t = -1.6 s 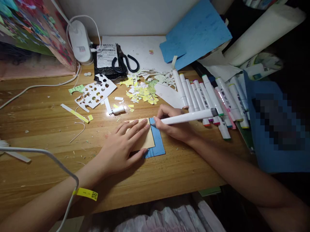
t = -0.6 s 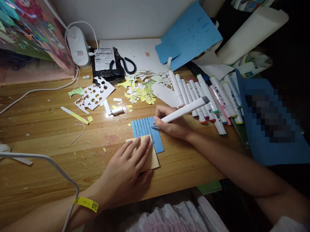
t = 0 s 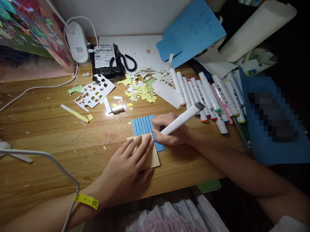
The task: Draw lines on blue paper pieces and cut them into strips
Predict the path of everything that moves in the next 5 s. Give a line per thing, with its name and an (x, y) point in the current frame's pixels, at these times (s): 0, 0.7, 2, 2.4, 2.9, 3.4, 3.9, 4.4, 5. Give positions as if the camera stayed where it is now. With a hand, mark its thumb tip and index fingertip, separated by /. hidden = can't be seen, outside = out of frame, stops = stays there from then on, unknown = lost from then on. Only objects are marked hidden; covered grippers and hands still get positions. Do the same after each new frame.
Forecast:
white marker with grey end: (181, 120) (180, 128) (189, 105) (185, 104) stops
pale yellow square pad: (147, 151) (146, 152) (144, 140) (144, 131) stops
left hand: (152, 165)/(154, 142) (152, 165)/(153, 143) (148, 155)/(151, 131) (149, 148)/(151, 122) (148, 146)/(151, 122) stops
right hand: (155, 133)/(165, 133) (155, 142)/(164, 141) (158, 116)/(168, 120) (155, 107)/(163, 113) (153, 108)/(162, 113) (153, 108)/(163, 113) (153, 111)/(164, 116) (153, 113)/(164, 117) (153, 114)/(165, 118)

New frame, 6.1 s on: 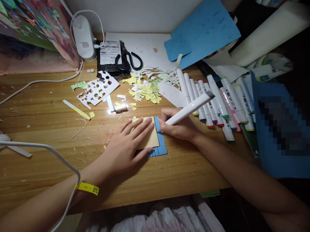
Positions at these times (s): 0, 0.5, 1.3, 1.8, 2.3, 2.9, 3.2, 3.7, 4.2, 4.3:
white marker with grey end: (188, 110) (188, 112) (187, 113) (185, 116) (183, 118) (187, 108) (187, 109) (187, 121) (186, 123) (186, 124)
pale yellow square pad: (147, 133) hidden hidden (147, 133) (147, 133) (148, 151) (150, 155) stops
right hand: (157, 123)/(167, 126) (158, 124)/(168, 128) (158, 127)/(168, 130) (159, 132)/(170, 133) (158, 134)/(169, 135) (158, 124)/(169, 128) (158, 127)/(169, 128) (159, 138)/(171, 137) stops

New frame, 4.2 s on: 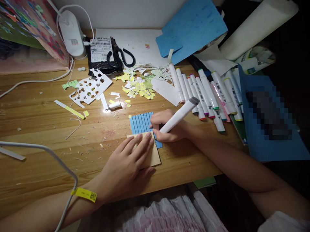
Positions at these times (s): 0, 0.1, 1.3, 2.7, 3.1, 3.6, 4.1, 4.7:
white marker with grey end: (178, 116) (178, 118) (177, 117) (184, 97) stops
pale yellow square pad: (147, 150) (147, 150) (147, 150) (145, 127) stops
left hand: (154, 165)/(154, 140) (154, 165)/(154, 140) (153, 166)/(154, 141) (148, 141)/(153, 122) stops
right hand: (153, 133)/(164, 132) (153, 134)/(165, 133) (153, 134)/(164, 134) (155, 101)/(165, 107) (154, 102)/(162, 108) (154, 103)/(164, 108) stops

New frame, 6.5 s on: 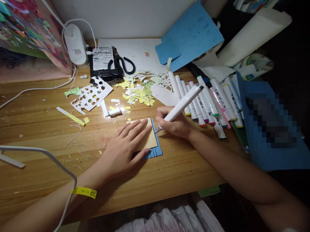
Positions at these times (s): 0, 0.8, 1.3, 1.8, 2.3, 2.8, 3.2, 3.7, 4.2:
white marker with grey end: (182, 106) (195, 121) (194, 131) (192, 133) (192, 134) (192, 135) (190, 138) (210, 134) (156, 132)
pale yellow square pad: (145, 134) (147, 153) (148, 154) (148, 154) (147, 153) (147, 153) (147, 153) (141, 150) (102, 143)
blue card with drawn lines: (156, 150) (156, 150) (156, 150) (156, 150) (156, 150) (156, 150) (156, 150) (156, 150) (144, 142)
left hand: (148, 148)/(152, 127) (154, 171)/(156, 144) (154, 171)/(156, 144) (154, 171)/(156, 145) (155, 171)/(156, 144) (153, 171)/(157, 145) (153, 171)/(156, 145) (134, 159)/(149, 145) (99, 153)/(117, 142)
right hand: (154, 121)/(164, 124) (159, 122)/(166, 128) (158, 131)/(169, 136) (158, 133)/(169, 138) (158, 133)/(170, 139) (158, 141)/(169, 145) (159, 146)/(170, 150) (169, 125)/(176, 124) (147, 140)/(148, 122)

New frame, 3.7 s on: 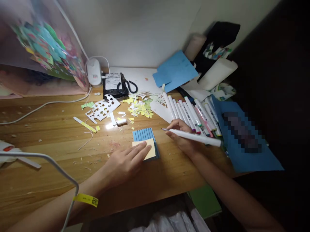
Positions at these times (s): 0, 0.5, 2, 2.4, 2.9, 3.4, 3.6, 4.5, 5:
white marker with grey end: (194, 137) (156, 137) (158, 78) (159, 75) (163, 68) (159, 100) (157, 111) (183, 116) (153, 137)
pale yellow square pad: (145, 150) (120, 141) (108, 131) (100, 127) (96, 120) (100, 127) (103, 129) stops
blue card with drawn lines: (145, 136) (145, 146) (147, 108) (147, 108) (147, 108) (147, 108) (149, 107) (159, 124) (142, 146)
plain blue card: (161, 78) (161, 78) (161, 78) (162, 74) (163, 67) (150, 123) (145, 146) (142, 143) hidden
left hand: (139, 157)/(150, 147) (113, 151)/(127, 142) (95, 144)/(107, 129) (88, 139)/(96, 123) (82, 135)/(95, 117) (115, 141)/(121, 126) (139, 162)/(146, 142) (142, 170)/(150, 169) (133, 159)/(143, 153)
right hand: (165, 131)/(170, 131) (148, 144)/(150, 129) (156, 78)/(160, 75) unknown

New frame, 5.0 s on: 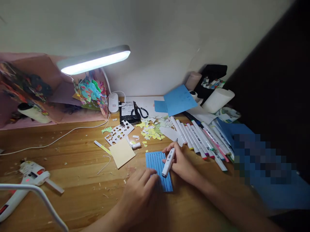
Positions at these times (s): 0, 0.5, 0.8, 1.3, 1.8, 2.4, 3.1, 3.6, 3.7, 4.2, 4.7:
white marker with grey end: (169, 161) (168, 160) (168, 159) (172, 159) (173, 160) (172, 160) (177, 158) (176, 157) (176, 157) (176, 157) (179, 155)
left hand: (152, 185)/(162, 179) (156, 182)/(158, 164) (157, 182)/(159, 165) (157, 182)/(159, 166) (156, 181)/(159, 167) (157, 182)/(160, 166) stops
right hand: (163, 159)/(168, 151) (165, 158)/(168, 151) (165, 156)/(167, 150) (162, 154)/(170, 149) (163, 155)/(170, 151) (164, 154)/(169, 152) (160, 156)/(159, 153) (158, 156)/(161, 156) (158, 156)/(161, 156) (159, 156)/(160, 156) (162, 154)/(164, 155)

